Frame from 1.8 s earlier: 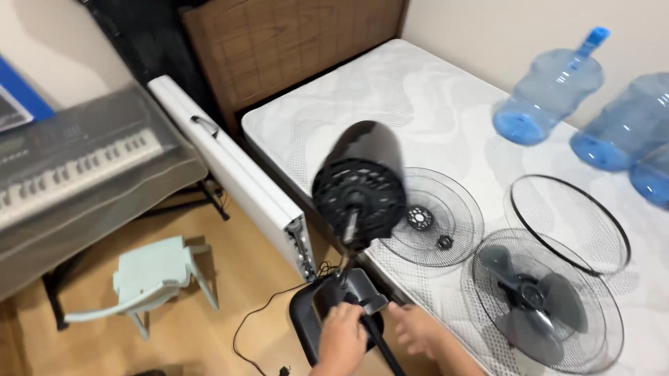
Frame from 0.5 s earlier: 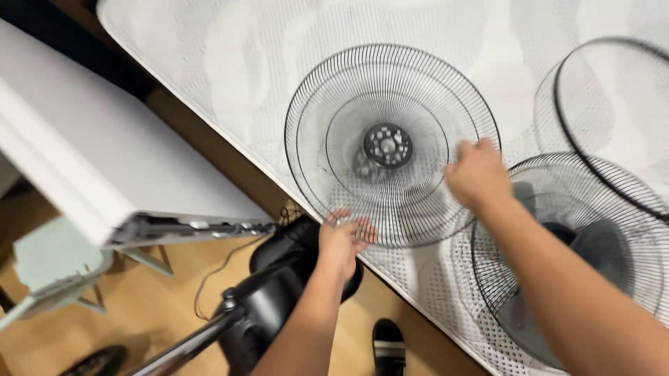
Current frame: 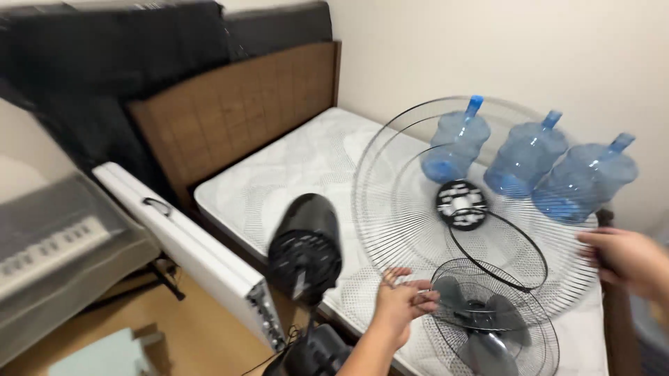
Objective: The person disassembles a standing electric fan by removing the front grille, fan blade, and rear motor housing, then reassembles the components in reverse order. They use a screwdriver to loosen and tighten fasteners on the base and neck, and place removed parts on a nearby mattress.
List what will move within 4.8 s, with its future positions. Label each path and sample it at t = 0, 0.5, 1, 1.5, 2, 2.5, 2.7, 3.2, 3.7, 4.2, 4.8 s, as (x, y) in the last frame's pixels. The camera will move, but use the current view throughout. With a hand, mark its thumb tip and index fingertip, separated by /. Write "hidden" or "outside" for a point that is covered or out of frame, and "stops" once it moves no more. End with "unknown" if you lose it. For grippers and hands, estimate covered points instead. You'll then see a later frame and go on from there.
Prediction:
black wire rear fan grille: (462, 205) (399, 207) (307, 245) (320, 226) (316, 221) (303, 220) (302, 218) (311, 218) (307, 251) (339, 284) (594, 207)
black plastic lock nut: hidden outside (540, 355) (499, 308) (502, 305) (491, 303) (488, 298) (486, 321) outside outside outside
left hand: (415, 284)/(407, 269) (195, 274)/(207, 258) (180, 306)/(191, 294) (213, 282)/(224, 279) (204, 276)/(216, 273) (196, 276)/(205, 271) (194, 278)/(200, 271) (192, 265)/(201, 263) (170, 279)/(183, 272) (153, 311)/(171, 295) (229, 256)/(248, 253)
right hand: (551, 238)/(565, 262) (633, 249)/(614, 240) (497, 254)/(480, 249) (478, 243)/(465, 240) (484, 242)/(470, 235) (475, 237)/(461, 232) (470, 237)/(456, 232) (476, 258)/(465, 251) (496, 299)/(482, 290) (543, 326)/(526, 314) outside

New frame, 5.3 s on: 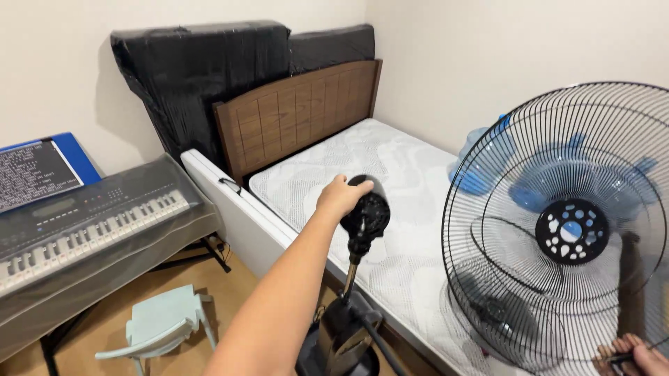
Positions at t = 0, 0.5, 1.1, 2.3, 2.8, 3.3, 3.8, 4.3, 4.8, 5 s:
black wire rear fan grille: (572, 231) (538, 217) (466, 189) (357, 219) (357, 215) (360, 211) (362, 210) (360, 211) (359, 209) (351, 201)
black plastic lock nut: (621, 362) (599, 340) (545, 303) hidden hidden hidden hidden hidden hidden (490, 262)
left hand: (371, 187)/(343, 180) (389, 206)/(357, 174) (358, 176)/(359, 173) (237, 192)/(255, 184) (247, 193)/(264, 189) (257, 190)/(271, 189) (262, 190)/(270, 184) (263, 199)/(267, 193) (308, 135)/(309, 122) (298, 129)/(297, 128)
right hand: (635, 317)/(622, 314) (625, 311)/(607, 299) (547, 289)/(542, 278) (470, 277)/(459, 281) (463, 266)/(453, 270) (460, 265)/(451, 269) (458, 264)/(449, 268) (456, 255)/(450, 259) (457, 253)/(452, 259) (464, 259)/(490, 251)

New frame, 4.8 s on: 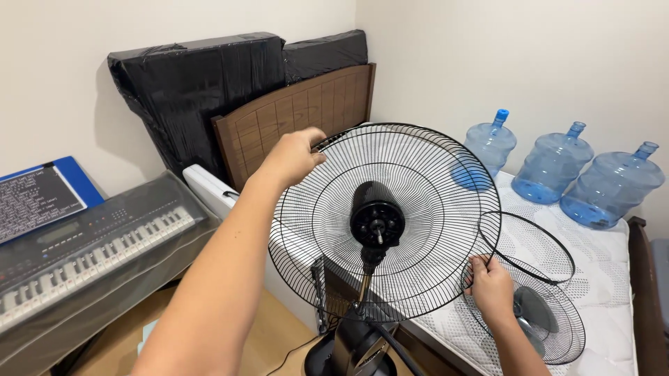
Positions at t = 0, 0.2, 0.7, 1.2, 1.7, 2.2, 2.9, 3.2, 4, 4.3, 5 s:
black plastic lock nut: hidden (508, 264) (414, 260) (384, 233) (378, 233) (383, 224) (383, 225) (386, 226) (387, 222) stops
left hand: (329, 157)/(327, 144) (318, 152)/(316, 151) (332, 157)/(329, 151) (325, 157)/(324, 155) (326, 158)/(324, 155) (326, 158)/(324, 156) (325, 160)/(322, 158) (325, 160)/(322, 157) stops
right hand: (474, 257)/(469, 264) (483, 263)/(506, 254) (402, 272)/(424, 247) (377, 244)/(389, 221) (371, 239)/(383, 218) (367, 226)/(396, 216) (367, 236)/(393, 217) (369, 226)/(395, 234) (371, 224)/(395, 238) (369, 228)/(395, 214) (379, 230)/(383, 209)

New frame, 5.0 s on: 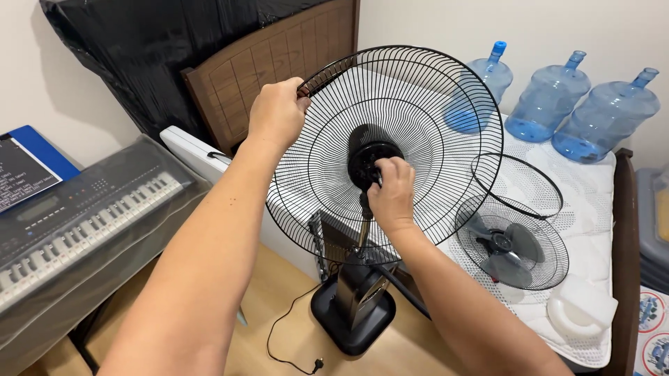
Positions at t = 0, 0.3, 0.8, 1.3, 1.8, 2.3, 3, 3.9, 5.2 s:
black plastic lock nut: (377, 174) (377, 173) (376, 171) (380, 167) (377, 172) (380, 175) (376, 168) (378, 168) (396, 193)
right hand: (374, 185)/(378, 162) (380, 184)/(376, 162) (364, 181)/(379, 157) (370, 164)/(392, 160) (387, 175)/(380, 178) (396, 188)/(395, 193) (384, 156)/(380, 165) (370, 181)/(376, 159) (384, 202)/(404, 180)

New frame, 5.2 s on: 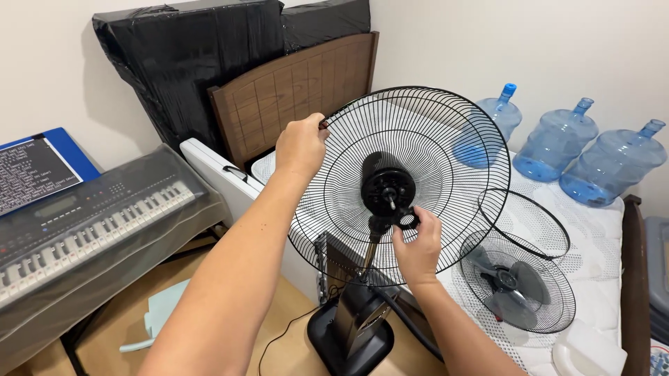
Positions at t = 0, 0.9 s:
black plastic lock nut: (408, 219) (412, 237)
right hand: (396, 227)/(416, 207) (404, 245)/(416, 225)

